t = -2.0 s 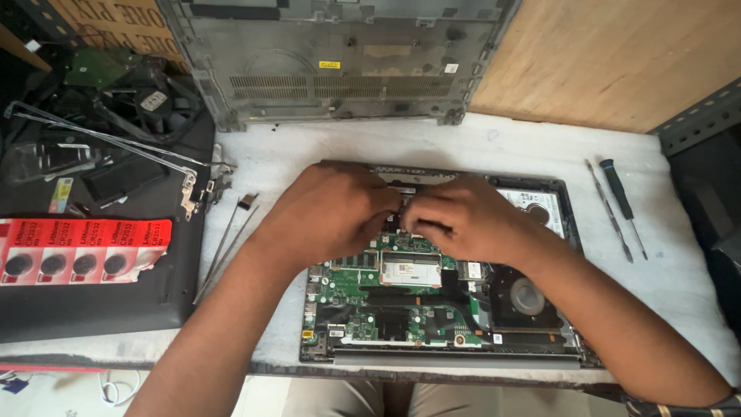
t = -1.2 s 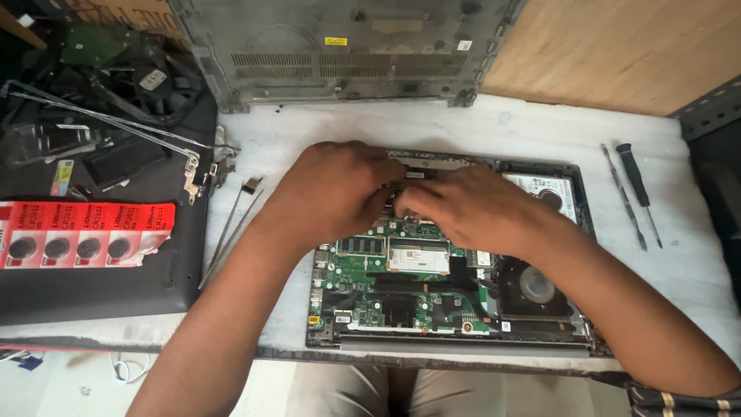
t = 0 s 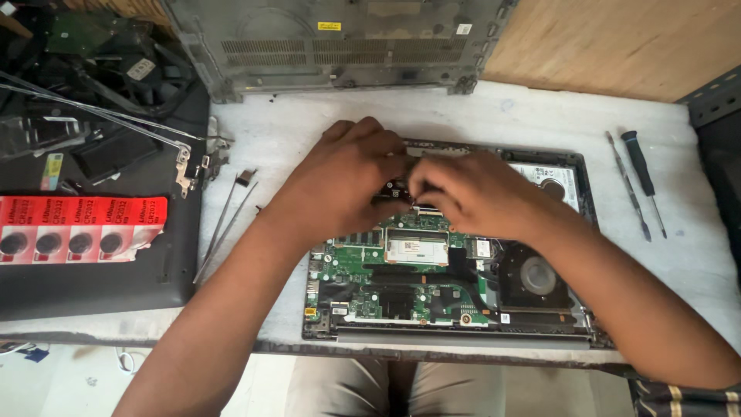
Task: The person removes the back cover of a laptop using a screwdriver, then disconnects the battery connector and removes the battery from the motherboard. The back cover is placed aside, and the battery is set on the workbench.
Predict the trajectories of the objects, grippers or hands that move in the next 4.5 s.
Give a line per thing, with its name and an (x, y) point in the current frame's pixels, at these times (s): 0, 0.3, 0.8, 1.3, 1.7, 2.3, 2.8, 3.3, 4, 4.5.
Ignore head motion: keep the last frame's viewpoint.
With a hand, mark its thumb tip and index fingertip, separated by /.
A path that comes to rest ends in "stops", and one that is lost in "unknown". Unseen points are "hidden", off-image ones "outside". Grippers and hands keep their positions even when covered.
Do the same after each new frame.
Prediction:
thin metal spudger: (629, 186) (629, 186) (629, 186) (629, 186) (629, 186) (628, 194) (583, 127) (487, 190) (487, 195) (485, 198)
left hand: (396, 212)/(405, 177) (405, 201)/(415, 173) (408, 195)/(422, 183) (400, 198)/(413, 186) (402, 197)/(422, 179) (393, 169)/(401, 158) (388, 186)/(409, 156) (396, 200)/(416, 161) (407, 208)/(417, 160) (405, 207)/(415, 162)
right hand: (427, 199)/(421, 187) (425, 200)/(444, 187) (445, 190)/(447, 179) (435, 200)/(426, 188) (431, 204)/(425, 189) (605, 173)/(624, 164) (569, 128)/(559, 116) (443, 208)/(449, 200) (438, 210)/(442, 200) (441, 209)/(442, 201)

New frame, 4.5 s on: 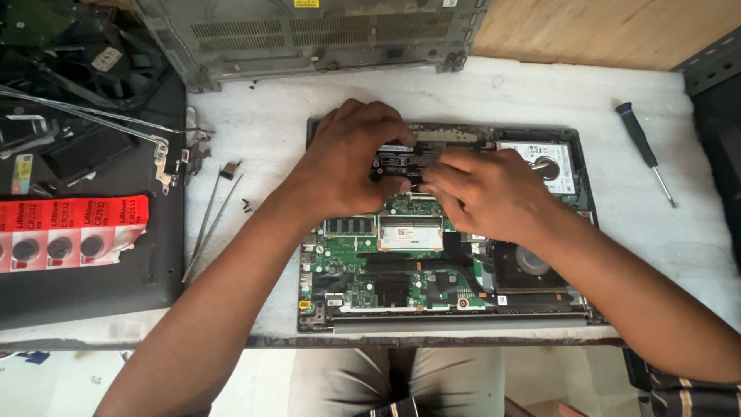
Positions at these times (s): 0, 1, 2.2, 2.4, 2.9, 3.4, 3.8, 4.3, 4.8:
thin metal spudger: (477, 176) (476, 177) (474, 176) (474, 176) (474, 162) (469, 147) (469, 151) (470, 153) (468, 160)
left hand: (397, 190)/(406, 143) (395, 193)/(405, 144) (393, 189)/(405, 144) (395, 191)/(404, 146) (382, 187)/(408, 144) stops
right hand: (434, 190)/(435, 182) (431, 196)/(435, 184) (431, 189)/(433, 181) (430, 193)/(435, 184) (443, 187)/(437, 180) (428, 187)/(423, 175) (429, 188)/(420, 179) (429, 188)/(421, 182) (418, 186)/(421, 186)

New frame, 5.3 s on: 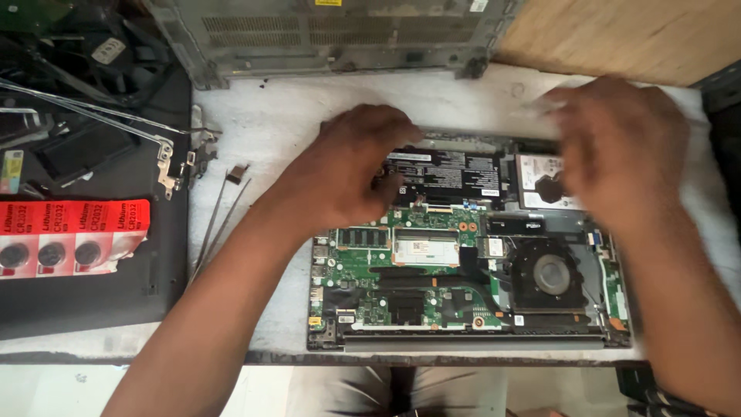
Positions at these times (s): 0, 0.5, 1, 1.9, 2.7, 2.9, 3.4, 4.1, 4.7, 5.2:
thin metal spudger: (627, 203) (692, 218) (685, 220) (639, 198) stops
left hand: (389, 182)/(413, 134) (354, 167)/(357, 136) (391, 173)/(408, 140) (403, 198)/(433, 152) (402, 201)/(435, 144) (404, 199)/(438, 140) (399, 169)/(418, 125) (361, 103)/(381, 78) (358, 104)/(384, 79) (359, 104)/(389, 81)
right hand: (569, 116)/(558, 109) (700, 184)/(712, 169) (671, 189)/(686, 177) (468, 178)/(465, 140) (457, 178)/(455, 141) (455, 177)/(454, 139) (458, 186)/(456, 161) (412, 199)/(410, 138) (415, 197)/(412, 137) (424, 194)/(418, 138)

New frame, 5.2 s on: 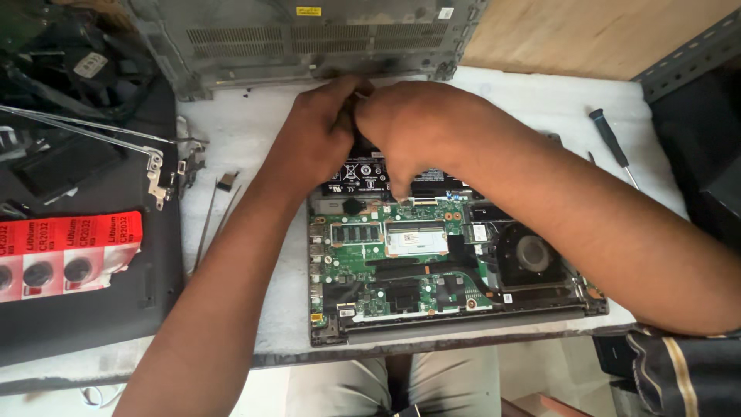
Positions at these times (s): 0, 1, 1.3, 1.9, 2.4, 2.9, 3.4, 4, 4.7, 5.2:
left hand: (343, 112)/(369, 90) (326, 110)/(357, 75) (326, 108)/(356, 73) (366, 118)/(374, 85) (393, 204)/(410, 132) (398, 206)/(412, 131) (391, 208)/(412, 134) (391, 210)/(412, 137) (392, 208)/(419, 140) (400, 207)/(421, 140)
right hand: (407, 193)/(397, 141) (408, 198)/(363, 100) (405, 199)/(387, 144) (415, 196)/(386, 117) (423, 197)/(430, 137) (416, 202)/(430, 140) (413, 200)/(430, 144) (412, 201)/(428, 141) (423, 201)/(436, 146) (423, 198)/(456, 166)

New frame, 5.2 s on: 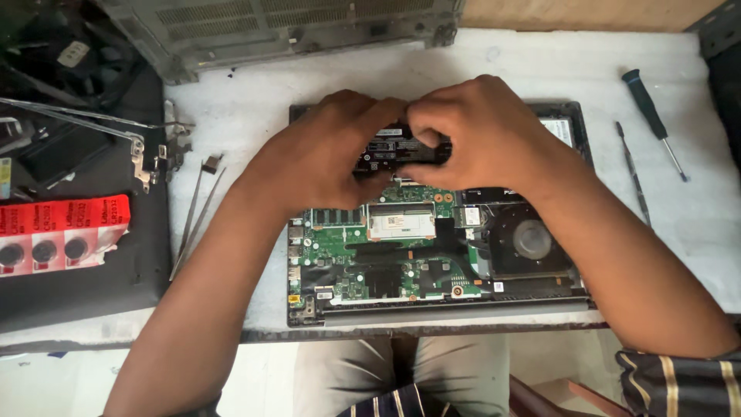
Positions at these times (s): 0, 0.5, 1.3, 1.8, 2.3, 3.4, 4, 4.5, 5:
left hand: (384, 185)/(404, 109) (382, 183)/(395, 127) (383, 186)/(391, 130) (382, 184)/(390, 131) (383, 185)/(393, 130) (388, 185)/(393, 136) (384, 187)/(394, 136) (378, 192)/(404, 138) (384, 190)/(399, 181)
right hand: (413, 175)/(446, 138) (409, 180)/(428, 150) (412, 179)/(435, 148) (408, 180)/(433, 153) (410, 180)/(427, 148) (411, 179)/(427, 167) (420, 169)/(427, 167) (428, 129)/(486, 122) (458, 115)/(499, 122)

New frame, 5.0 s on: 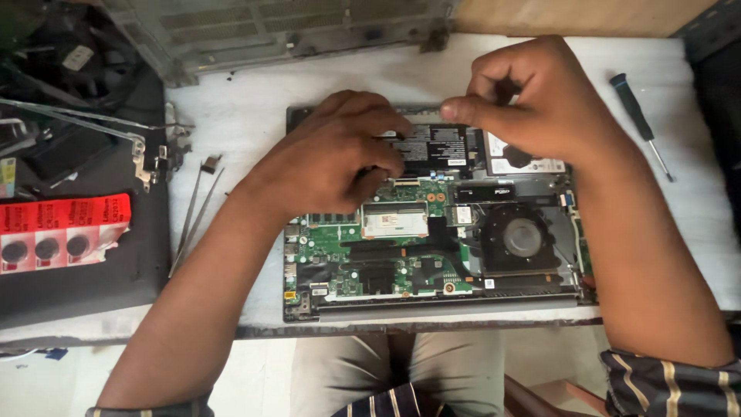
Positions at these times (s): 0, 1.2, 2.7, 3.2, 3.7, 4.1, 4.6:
left hand: (379, 187)/(393, 178) (381, 184)/(387, 179) (375, 187)/(388, 173) (375, 192)/(394, 176) (362, 122)/(371, 110) (352, 113)/(357, 93) (361, 118)/(367, 110)
right hand: (450, 115)/(490, 121) (476, 112)/(483, 84) (459, 134)/(445, 110) (460, 137)/(445, 110) (454, 141)/(444, 127) (405, 187)/(394, 180) (400, 185)/(394, 178)

